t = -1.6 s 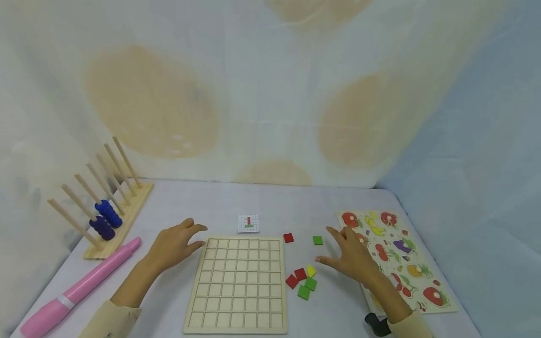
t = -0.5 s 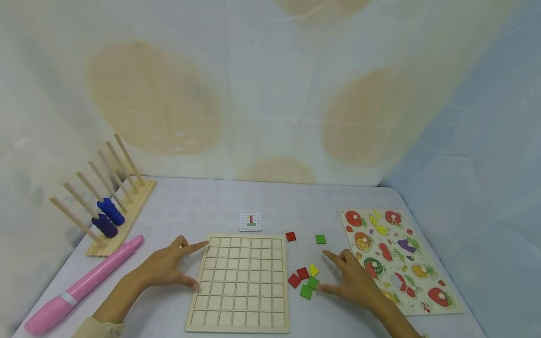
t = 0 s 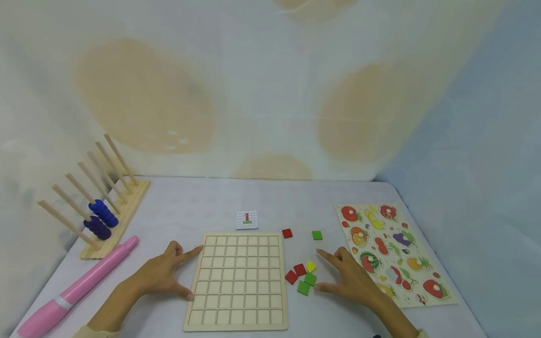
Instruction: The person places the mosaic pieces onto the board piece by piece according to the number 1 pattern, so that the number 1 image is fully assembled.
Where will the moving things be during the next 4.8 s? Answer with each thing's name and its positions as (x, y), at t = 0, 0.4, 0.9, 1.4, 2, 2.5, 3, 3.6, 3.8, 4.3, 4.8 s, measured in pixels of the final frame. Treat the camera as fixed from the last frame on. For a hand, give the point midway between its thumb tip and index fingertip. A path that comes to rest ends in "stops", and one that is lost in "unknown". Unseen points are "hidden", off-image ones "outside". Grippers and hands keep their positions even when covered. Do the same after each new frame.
yellow square tile: (311, 267) (311, 267) (311, 267) (311, 268) (305, 260) (285, 255) (267, 253) (250, 249) (242, 249) (232, 250) (231, 251)
right hand: (316, 269) (314, 268) (312, 265) (314, 269) (307, 260) (288, 257) (270, 255) (254, 251) (246, 251) (236, 251) (234, 253)

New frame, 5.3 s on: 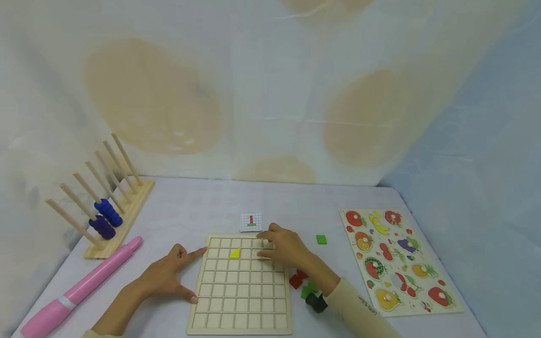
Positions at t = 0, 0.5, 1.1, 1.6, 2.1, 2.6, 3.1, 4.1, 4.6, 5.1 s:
red square tile: (292, 237) (292, 237) (291, 238) (294, 242) (288, 242) (272, 247) (253, 251) (246, 253) stops
right hand: (259, 246) (291, 240) (293, 238) (295, 243) (289, 244) (272, 250) (255, 253) (248, 252) (268, 256) (289, 263)

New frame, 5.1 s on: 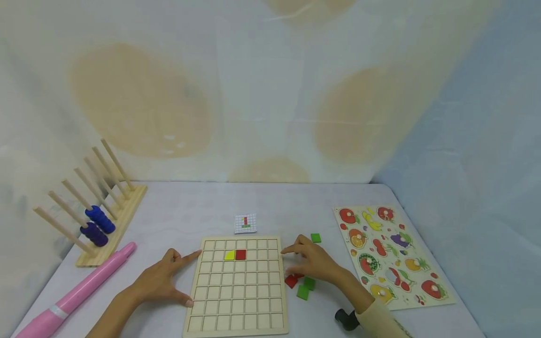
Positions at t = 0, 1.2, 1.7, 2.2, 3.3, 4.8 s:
red square tile: hidden (299, 272) (288, 265) (259, 265) (240, 266) (240, 265)
right hand: (284, 262) (299, 273) (287, 267) (259, 267) (241, 268) (289, 281)

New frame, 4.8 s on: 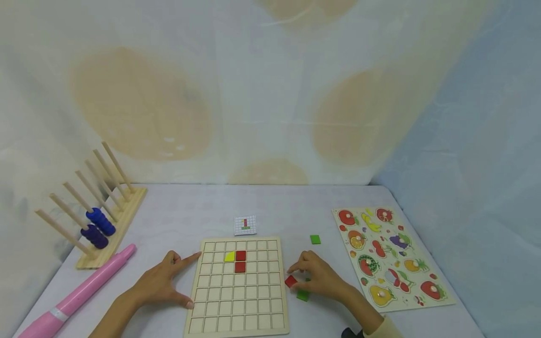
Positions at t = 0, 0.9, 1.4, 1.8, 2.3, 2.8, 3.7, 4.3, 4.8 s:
red square tile: (290, 282) (293, 283) (288, 281) (278, 280) (255, 279) (243, 279) stops
right hand: (289, 282) (294, 284) (289, 283) (278, 282) (257, 282) (245, 280) (256, 267) (296, 250) (311, 240)

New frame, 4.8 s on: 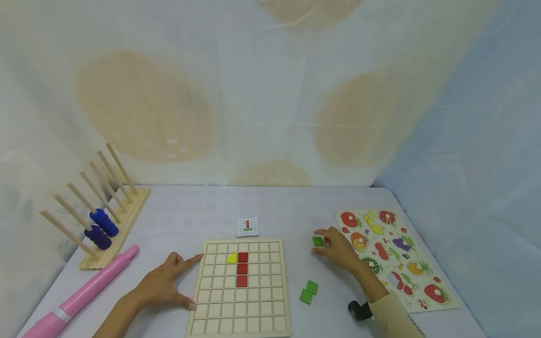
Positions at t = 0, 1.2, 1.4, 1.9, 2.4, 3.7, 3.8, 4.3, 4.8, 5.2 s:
green square tile: (318, 241) (312, 248) (302, 252) (264, 271) (239, 289) (228, 294) stops
right hand: (313, 242) (312, 250) (302, 254) (266, 273) (239, 292) (233, 296) (238, 297) (279, 292) (303, 292) (307, 296)

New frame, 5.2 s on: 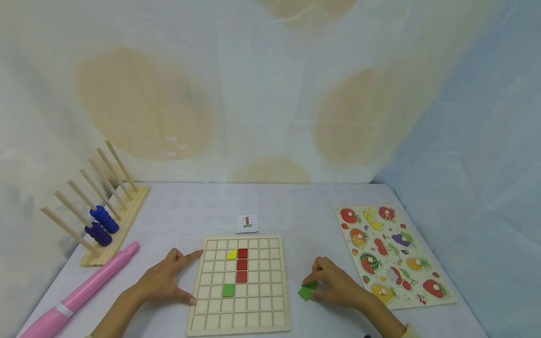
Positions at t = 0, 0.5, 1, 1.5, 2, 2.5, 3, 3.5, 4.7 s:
green square tile: (305, 293) (305, 289) (283, 285) (259, 290) (242, 289) stops
right hand: (307, 292) (307, 291) (286, 287) (262, 292) (246, 290) (244, 292) (265, 289) (298, 285) (304, 287)

